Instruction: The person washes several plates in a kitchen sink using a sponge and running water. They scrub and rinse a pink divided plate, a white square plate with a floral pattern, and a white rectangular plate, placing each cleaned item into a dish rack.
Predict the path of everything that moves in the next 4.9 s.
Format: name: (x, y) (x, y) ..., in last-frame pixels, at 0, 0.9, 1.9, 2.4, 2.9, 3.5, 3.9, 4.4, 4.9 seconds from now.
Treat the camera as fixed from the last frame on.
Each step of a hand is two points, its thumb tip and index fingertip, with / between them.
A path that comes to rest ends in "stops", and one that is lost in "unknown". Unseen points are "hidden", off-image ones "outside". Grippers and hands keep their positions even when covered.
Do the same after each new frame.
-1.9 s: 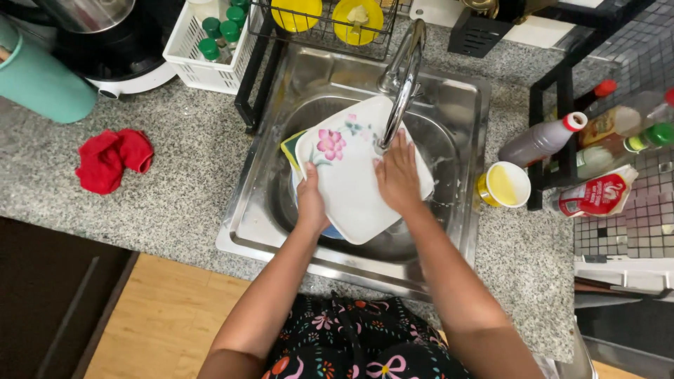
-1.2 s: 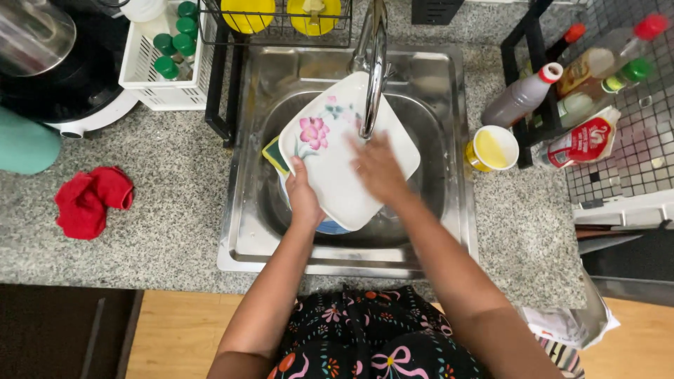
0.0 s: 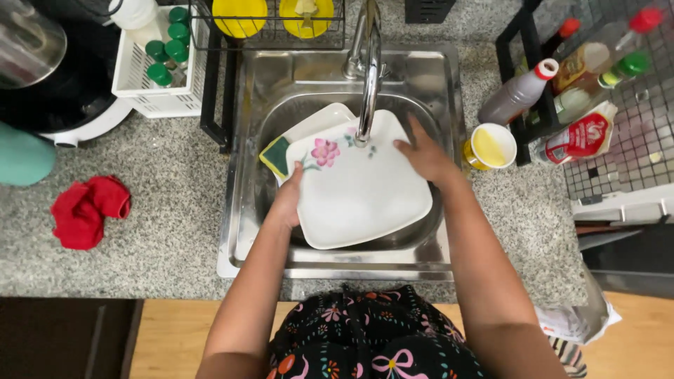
white square plate with pink floral pattern: (358, 180) (388, 136) (381, 166) (372, 161) (369, 148) (361, 150) (373, 159) (371, 167) (421, 140)
left hand: (301, 162)/(325, 167) (332, 156)/(340, 149) (327, 156)/(336, 153) (319, 155)/(329, 150) (314, 149)/(325, 149) (308, 155)/(317, 149) (315, 155)/(325, 151) (313, 153)/(327, 153) (360, 153)/(367, 155)
right hand: (396, 144)/(404, 116) (437, 157)/(451, 137) (360, 155)/(371, 125) (344, 164)/(348, 152) (343, 166)/(348, 132) (354, 167)/(344, 137) (334, 169)/(334, 140) (416, 141)/(427, 112) (471, 143)/(470, 127)

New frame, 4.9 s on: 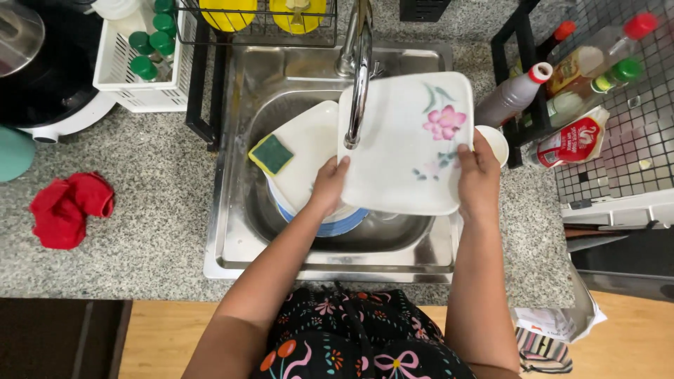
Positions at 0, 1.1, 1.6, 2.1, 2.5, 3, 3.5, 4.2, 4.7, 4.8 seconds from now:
white square plate with pink floral pattern: (405, 144) (353, 180) (397, 153) (315, 159) (354, 177) (399, 154) (324, 175) (407, 174) (396, 150) (395, 156)
left hand: (344, 157)/(352, 159) (288, 191)/(301, 195) (329, 150)/(335, 146) (259, 157)/(259, 155) (291, 176)/(299, 177) (332, 148)/(337, 145) (263, 165)/(264, 160) (364, 149)/(362, 165) (348, 152)/(360, 145) (343, 150)/(355, 146)
right hand: (456, 149)/(455, 131) (407, 157)/(399, 159) (450, 175)/(447, 162) (371, 168)/(366, 161) (405, 164)/(405, 151) (448, 169)/(453, 152) (378, 171)/(372, 166) (437, 169)/(436, 154) (416, 199)/(419, 165) (416, 200)/(414, 168)

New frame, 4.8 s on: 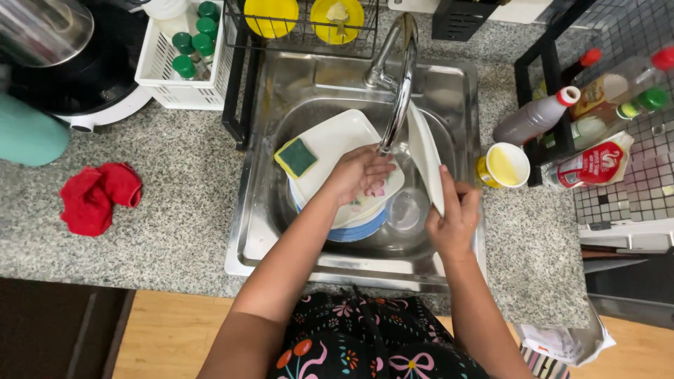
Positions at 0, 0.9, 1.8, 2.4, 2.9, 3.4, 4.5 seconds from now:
white square plate with pink floral pattern: (425, 156) (373, 171) (372, 174) (376, 174) (379, 173) (378, 175) (360, 182)
left hand: (371, 148)/(381, 146) (324, 152)/(336, 153) (328, 152)/(341, 158) (333, 150)/(344, 158) (335, 151)/(345, 157) (330, 154)/(342, 156) (318, 165)/(332, 164)
right hand: (442, 200)/(445, 168) (388, 170)/(383, 147) (397, 83)/(392, 82) (405, 80)/(398, 81) (408, 80)/(400, 79) (360, 160)/(367, 154) (372, 143)/(376, 124)

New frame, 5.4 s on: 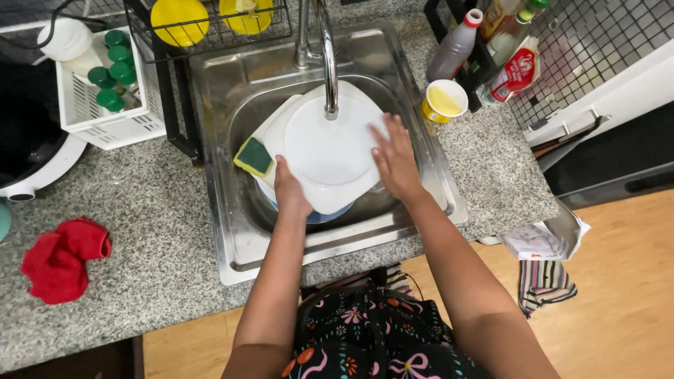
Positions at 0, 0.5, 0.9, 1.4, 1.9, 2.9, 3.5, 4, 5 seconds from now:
white square plate with pink floral pattern: (332, 145) (314, 157) (312, 157) (336, 158) (357, 139) (322, 146) (349, 164) (390, 136) (328, 163)
left hand: (277, 157)/(295, 149) (259, 147)/(274, 153) (265, 142)/(283, 147) (279, 157)/(297, 161) (315, 134)/(304, 146) (289, 133)/(277, 139) (297, 152)/(296, 155) (323, 134)/(340, 142) (275, 133)/(278, 144)
right hand: (369, 157)/(364, 134) (377, 156)/(370, 155) (369, 162)/(364, 158) (398, 152)/(389, 147) (418, 153)/(413, 141) (384, 159)/(380, 157) (386, 142)/(378, 138) (426, 135)/(425, 111) (370, 156)/(366, 162)

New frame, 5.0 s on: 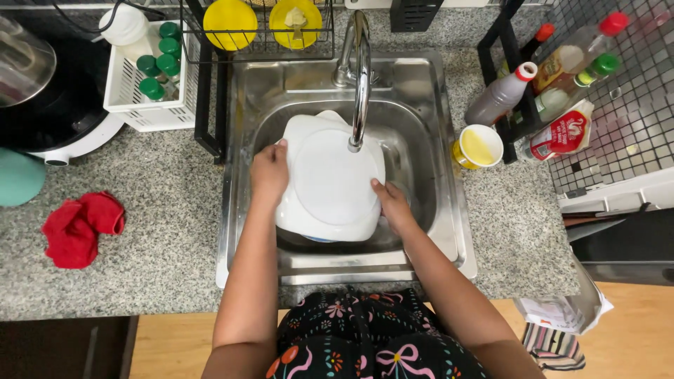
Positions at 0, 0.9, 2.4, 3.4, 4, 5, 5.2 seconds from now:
white square plate with pink floral pattern: (331, 179) (402, 173) (349, 173) (360, 169) (356, 171) (349, 172) (343, 167)
left hand: (283, 141)/(284, 152) (348, 155)/(357, 166) (299, 160)/(310, 157) (303, 159)/(317, 156) (303, 161)/(318, 158) (296, 164)/(311, 159) (292, 165)/(306, 160)
right hand: (374, 181)/(371, 185) (412, 189)/(415, 181) (348, 194)/(353, 163) (331, 174)/(342, 151) (324, 181)/(328, 149) (324, 186)/(324, 155) (345, 169)/(360, 140)

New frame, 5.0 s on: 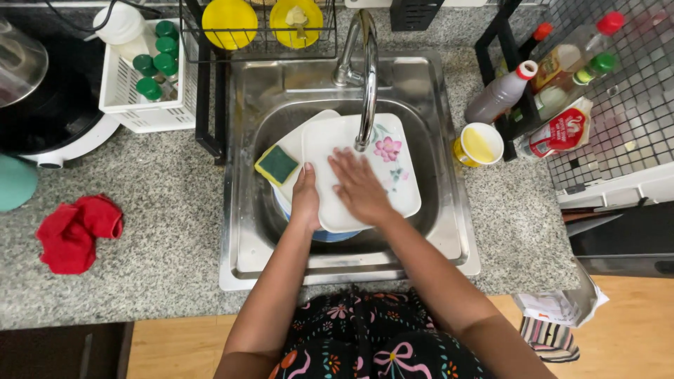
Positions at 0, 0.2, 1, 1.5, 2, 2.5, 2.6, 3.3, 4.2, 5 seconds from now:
white square plate with pink floral pattern: (360, 172) (355, 167) (374, 165) (384, 171) (365, 183) (343, 176) (348, 172) (387, 159) (384, 170) (438, 154)
left hand: (307, 164)/(321, 159) (303, 165)/(317, 159) (315, 162)/(335, 164) (335, 170)/(340, 170) (313, 177)/(315, 174) (292, 179)/(295, 172) (294, 178)/(298, 172) (335, 153)/(337, 153) (327, 172)/(332, 175) (381, 149)/(381, 159)
right hand: (336, 187)/(336, 154) (357, 169)/(373, 140) (423, 158)/(418, 150) (432, 182)/(424, 168) (413, 187)/(404, 180) (396, 186)/(388, 178) (403, 179)/(394, 171) (436, 177)/(431, 168) (428, 173)/(420, 167) (471, 182)/(471, 155)

